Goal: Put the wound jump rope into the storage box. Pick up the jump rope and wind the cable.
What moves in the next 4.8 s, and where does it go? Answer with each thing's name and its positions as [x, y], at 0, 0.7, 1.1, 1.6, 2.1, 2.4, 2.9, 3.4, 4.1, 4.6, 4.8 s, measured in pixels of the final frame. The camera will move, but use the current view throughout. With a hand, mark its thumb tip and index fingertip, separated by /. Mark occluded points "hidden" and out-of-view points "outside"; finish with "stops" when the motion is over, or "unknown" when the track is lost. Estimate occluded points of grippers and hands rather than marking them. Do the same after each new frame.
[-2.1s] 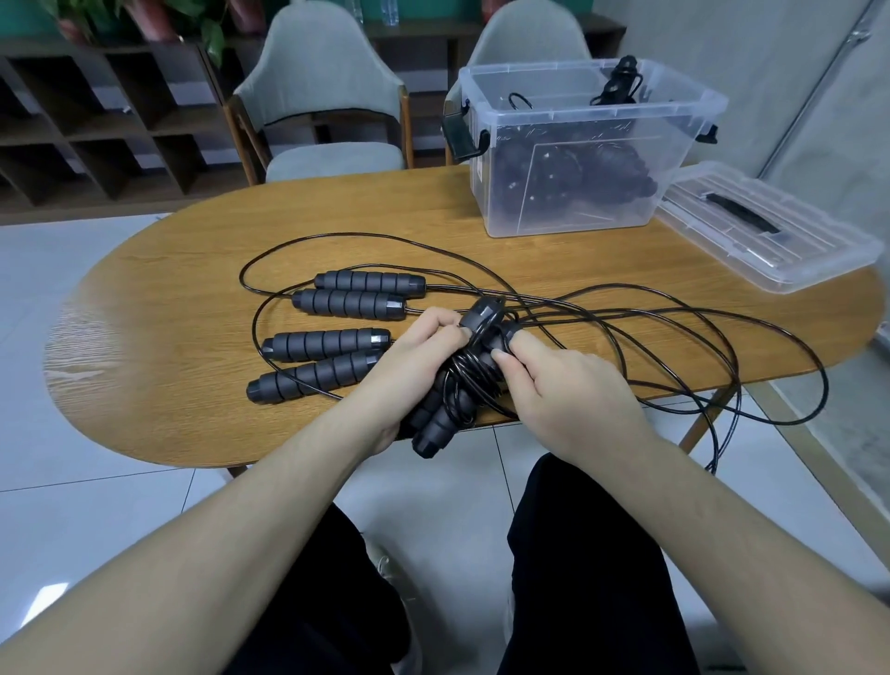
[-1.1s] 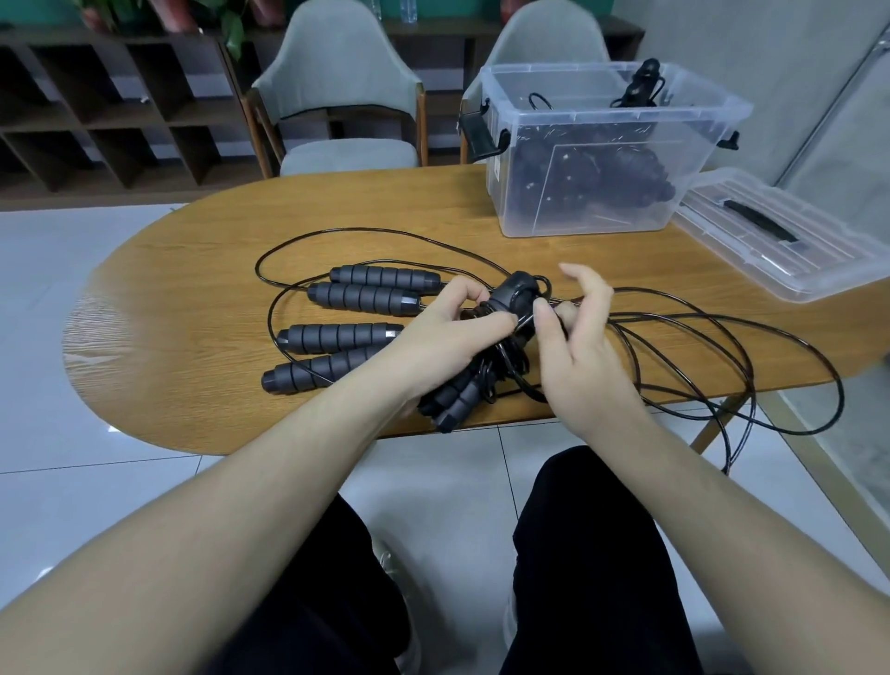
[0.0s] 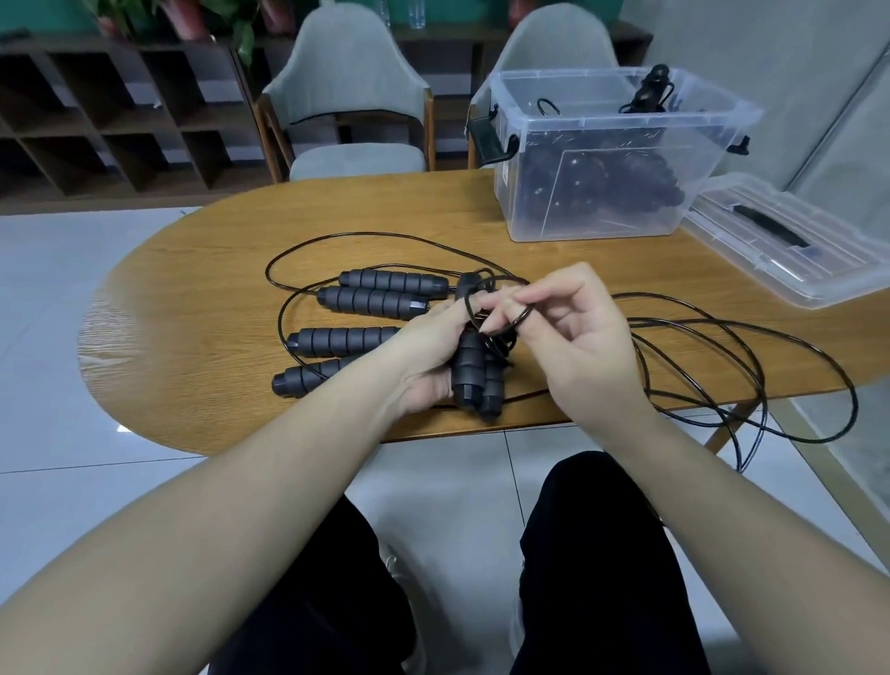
black jump rope with foam handles: [477, 348] [446, 299] [467, 291] [469, 291] [468, 258] [470, 228] [513, 181] [602, 47] [546, 97] stops
left hand: [498, 303]/[504, 310] [416, 285]/[453, 279] [407, 250]/[473, 275] [434, 231]/[494, 275] [427, 202]/[480, 240] [431, 177]/[460, 216] [464, 148]/[526, 180] [545, 20]/[573, 64] [526, 79]/[529, 90] [516, 85]/[519, 91] [509, 91]/[513, 94]
right hand: [509, 311]/[517, 300] [495, 333]/[526, 321] [522, 327]/[565, 318] [509, 328]/[503, 315] [530, 291]/[510, 278] [537, 267]/[517, 235] [504, 211]/[543, 135] [566, 50]/[568, 65] [517, 94]/[552, 117] [564, 96]/[562, 119] [553, 73]/[553, 79]

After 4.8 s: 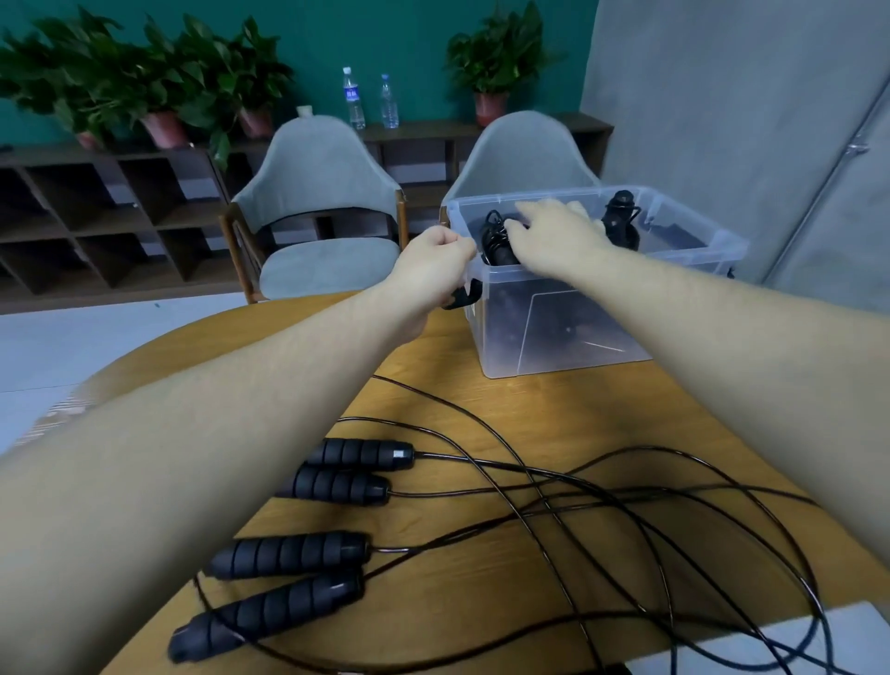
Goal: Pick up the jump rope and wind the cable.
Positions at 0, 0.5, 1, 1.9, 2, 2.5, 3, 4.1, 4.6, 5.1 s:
black jump rope with foam handles: [348, 470] [348, 470] [368, 472] [343, 455] [351, 456] [425, 515] [310, 509] [292, 517] [341, 480] [331, 486]
left hand: [467, 246]/[472, 249] [377, 432]/[382, 420] [363, 510]/[396, 434] [383, 379]/[370, 388] [371, 371]/[377, 404] [452, 459]/[451, 442] [366, 451]/[356, 427] [360, 440]/[339, 410] [369, 489]/[378, 417] [374, 483]/[375, 408]
right hand: [516, 216]/[518, 215] [402, 431]/[386, 401] [448, 496]/[442, 435] [536, 469]/[541, 469] [551, 476]/[559, 469] [586, 502]/[576, 489] [650, 497]/[649, 471] [646, 452]/[659, 460] [612, 430]/[619, 417] [470, 551]/[443, 529]

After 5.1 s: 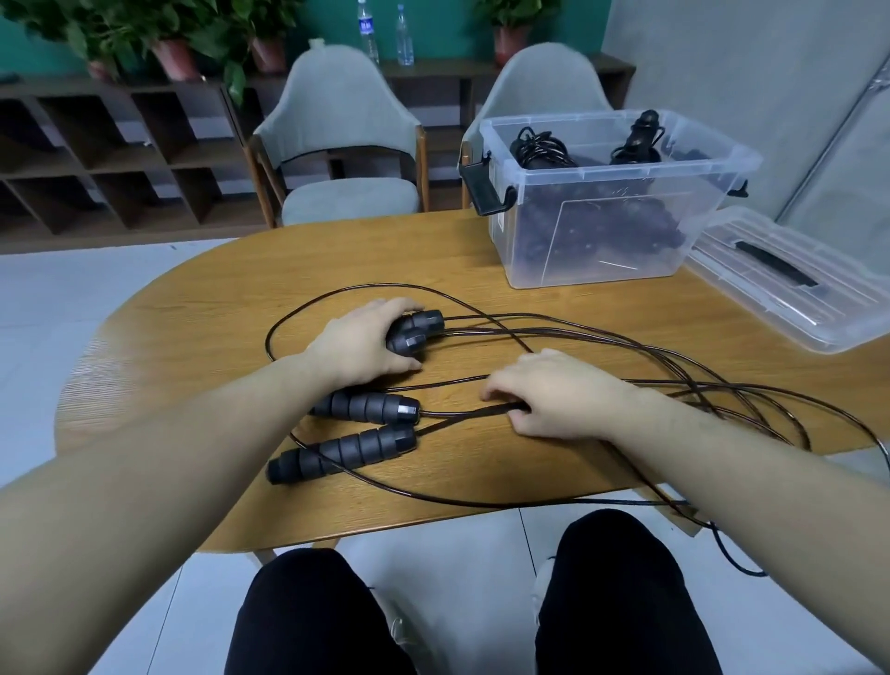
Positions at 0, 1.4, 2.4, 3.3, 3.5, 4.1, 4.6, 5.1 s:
black jump rope with foam handles: [403, 334] [374, 420] stops
black jump rope with foam handles: [353, 431] [337, 307] [510, 347] [501, 430] [502, 411] [501, 405] [487, 344] [469, 338]
left hand: [422, 362]/[420, 302] [298, 247]/[314, 270] [486, 250]/[499, 267] [539, 365]/[535, 381] [541, 354]/[542, 349] [530, 400]/[524, 372] [486, 247]/[482, 292] [479, 299]/[486, 302]
right hand: [506, 413]/[481, 399] [649, 382]/[693, 395] [542, 346]/[578, 399] [576, 316]/[614, 267] [560, 305]/[581, 171] [547, 304]/[547, 319] [512, 302]/[510, 349] [497, 369]/[500, 399]

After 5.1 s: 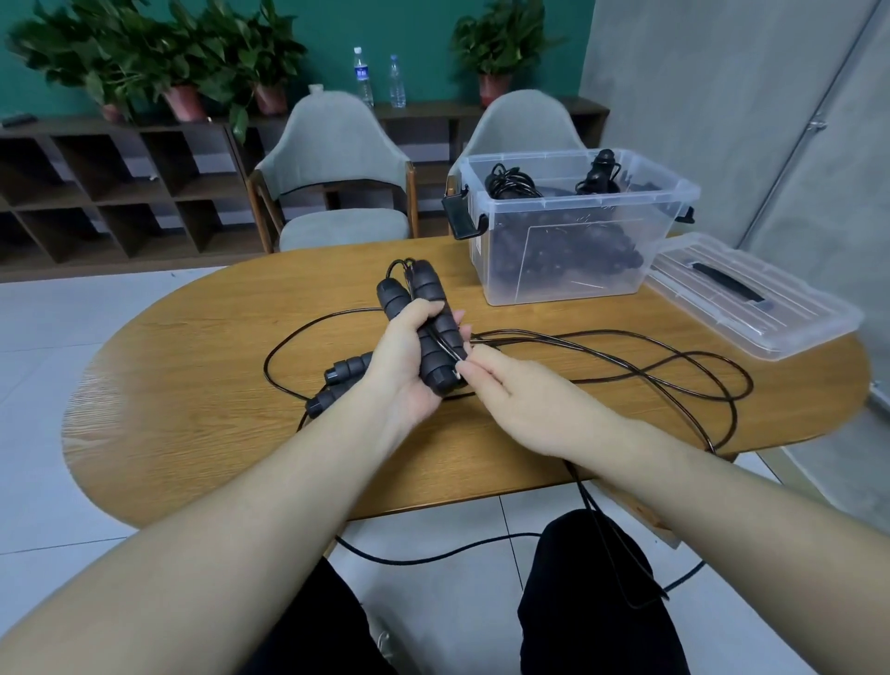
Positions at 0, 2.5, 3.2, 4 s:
black jump rope with foam handles: [424, 327] [490, 404] [446, 305] [456, 422]
left hand: [449, 308]/[455, 311] [460, 404]/[487, 384] [468, 331]/[448, 301] [427, 443]/[445, 387]
right hand: [460, 365]/[464, 392] [493, 349]/[533, 374] [492, 358]/[517, 404] [500, 364]/[550, 372]

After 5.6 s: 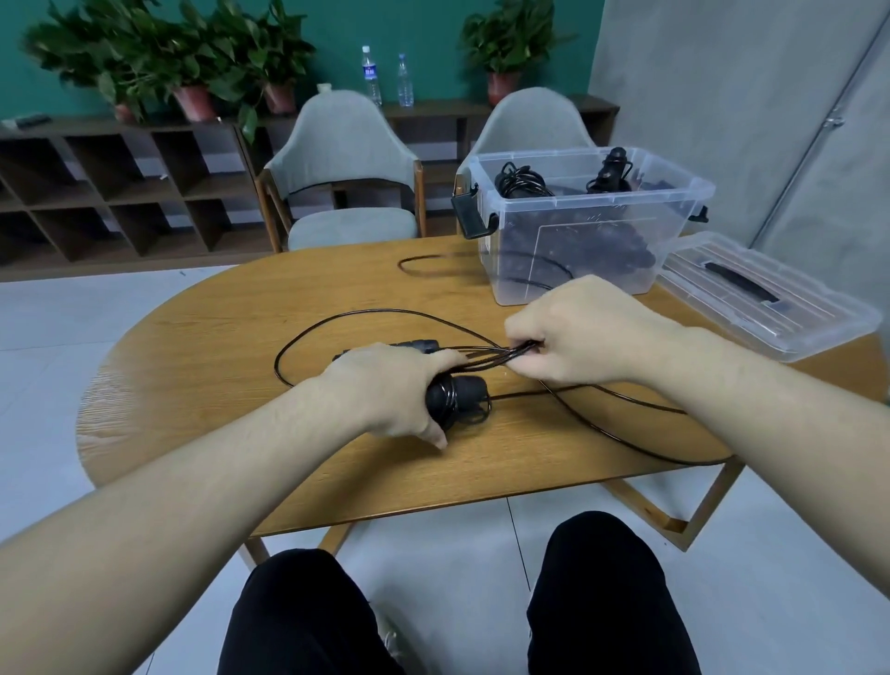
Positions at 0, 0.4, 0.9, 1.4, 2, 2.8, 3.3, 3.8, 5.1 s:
black jump rope with foam handles: [448, 398] [424, 345] [471, 350] [490, 453] [475, 373] [475, 384] [485, 394] [503, 399] [506, 399]
left hand: [454, 443]/[460, 354] [467, 356]/[424, 325] [495, 373]/[491, 350] [481, 488]/[504, 440] [490, 398]/[494, 341] [469, 371]/[475, 366] [491, 351]/[504, 386] [507, 386]/[507, 369] [506, 388]/[501, 351]
right hand: [505, 354]/[535, 356] [486, 368]/[490, 380] [492, 387]/[490, 414] [551, 439]/[603, 433] [501, 359]/[539, 380] [546, 394]/[583, 416] [548, 399]/[547, 393] [586, 361]/[584, 357] [549, 338]/[565, 378]

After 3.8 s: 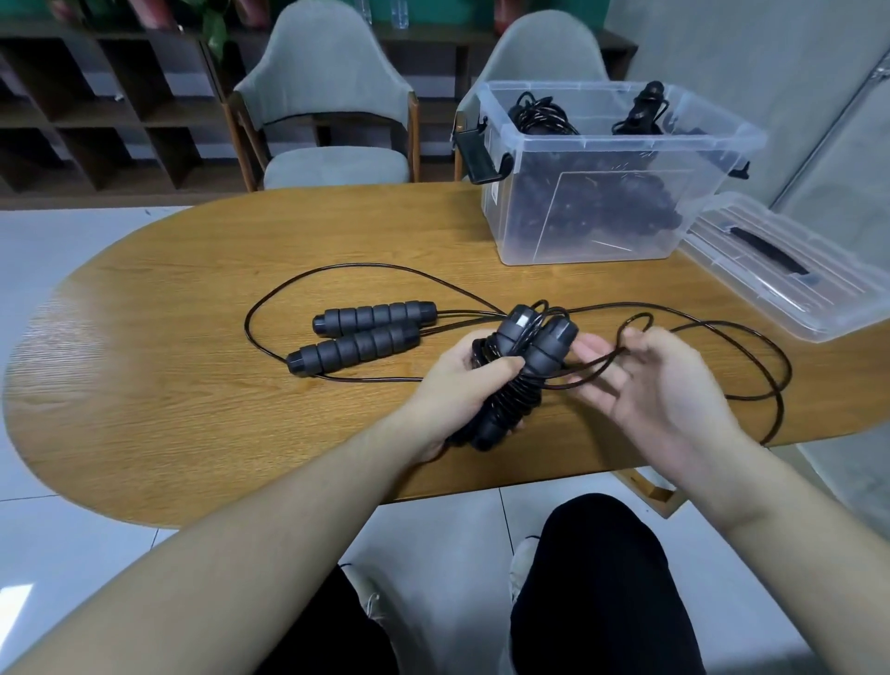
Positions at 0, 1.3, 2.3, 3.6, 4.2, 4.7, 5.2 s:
black jump rope with foam handles: [512, 376] [516, 377] [514, 384] [518, 400] [519, 399] [501, 411] [493, 350]
left hand: [517, 361]/[518, 341] [516, 364]/[511, 319] [517, 346]/[533, 337] [550, 362]/[546, 361] [546, 356]/[541, 360] [494, 359]/[512, 365] [470, 287]/[497, 328]
right hand: [613, 337]/[612, 333] [574, 309]/[587, 355] [547, 349]/[590, 342] [564, 359]/[606, 363] [545, 334]/[535, 328] [482, 344]/[473, 350] [486, 389]/[497, 389]

